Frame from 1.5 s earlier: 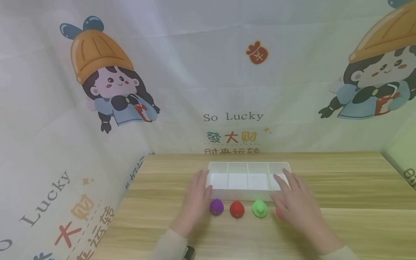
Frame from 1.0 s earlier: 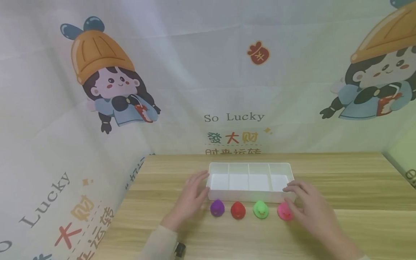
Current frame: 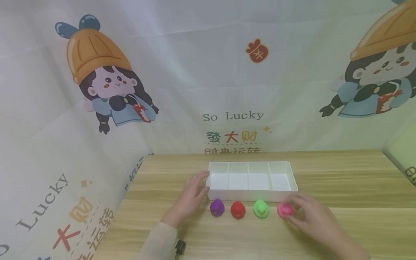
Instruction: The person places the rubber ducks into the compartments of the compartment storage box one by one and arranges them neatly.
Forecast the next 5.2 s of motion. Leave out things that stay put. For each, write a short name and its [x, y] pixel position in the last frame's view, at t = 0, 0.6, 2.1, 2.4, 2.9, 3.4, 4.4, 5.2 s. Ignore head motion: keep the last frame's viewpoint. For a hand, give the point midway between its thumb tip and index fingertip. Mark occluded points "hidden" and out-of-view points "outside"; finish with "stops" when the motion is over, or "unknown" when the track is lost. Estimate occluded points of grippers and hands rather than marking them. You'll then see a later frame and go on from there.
pink rubber duck: [285, 210] [285, 209] [279, 203] [274, 200] [265, 196] [256, 193] [244, 188] [238, 186]
right hand: [272, 206] [272, 206] [267, 198] [263, 196] [255, 193] [247, 189] [235, 185] [230, 183]

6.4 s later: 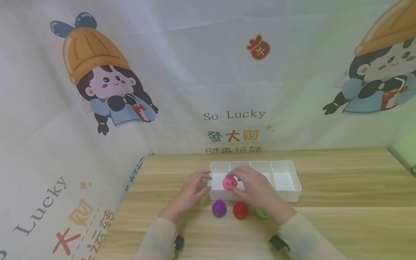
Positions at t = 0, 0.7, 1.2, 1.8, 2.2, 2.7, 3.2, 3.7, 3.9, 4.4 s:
pink rubber duck: [229, 183] [223, 180] [221, 178] [219, 178] [220, 179] stops
right hand: [221, 179] [215, 177] stops

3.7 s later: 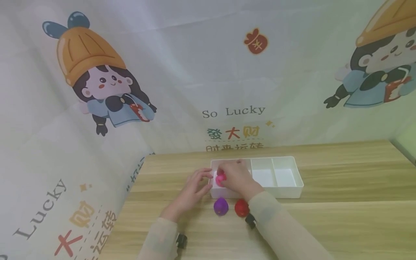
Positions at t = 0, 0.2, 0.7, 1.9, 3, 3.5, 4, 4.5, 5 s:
right hand: [213, 174] [213, 174] [214, 172] [226, 175] [239, 179] [244, 180] [246, 183] [249, 188] [253, 192]

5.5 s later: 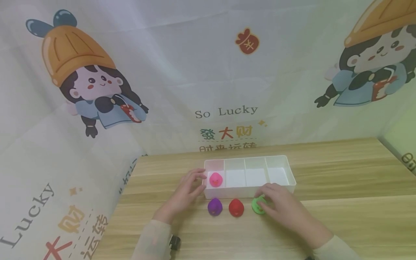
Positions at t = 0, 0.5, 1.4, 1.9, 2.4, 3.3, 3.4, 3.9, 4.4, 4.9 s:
green rubber duck: [259, 206] [259, 206] [260, 206] [260, 205] [260, 205] [259, 204] [259, 204] [258, 201] [256, 197] [254, 194]

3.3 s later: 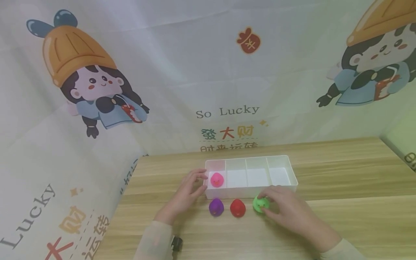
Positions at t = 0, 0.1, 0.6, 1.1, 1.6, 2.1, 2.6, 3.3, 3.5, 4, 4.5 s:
green rubber duck: [261, 204] [261, 204] [260, 202] [258, 197] [256, 194] [252, 191] [248, 188] [244, 185] [244, 184] [240, 181] [239, 179]
right hand: [251, 199] [251, 198] [250, 197] [249, 193] [247, 190] [244, 188] [239, 185] [235, 181] [235, 180] [231, 177] [230, 174]

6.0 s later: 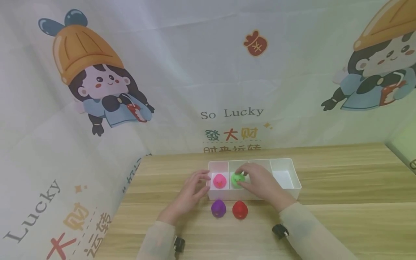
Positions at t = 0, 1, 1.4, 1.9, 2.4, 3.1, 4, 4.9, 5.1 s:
right hand: [230, 175] [230, 175] [230, 176] [230, 176] [233, 174] [234, 179] [230, 202] [231, 206] [231, 206]

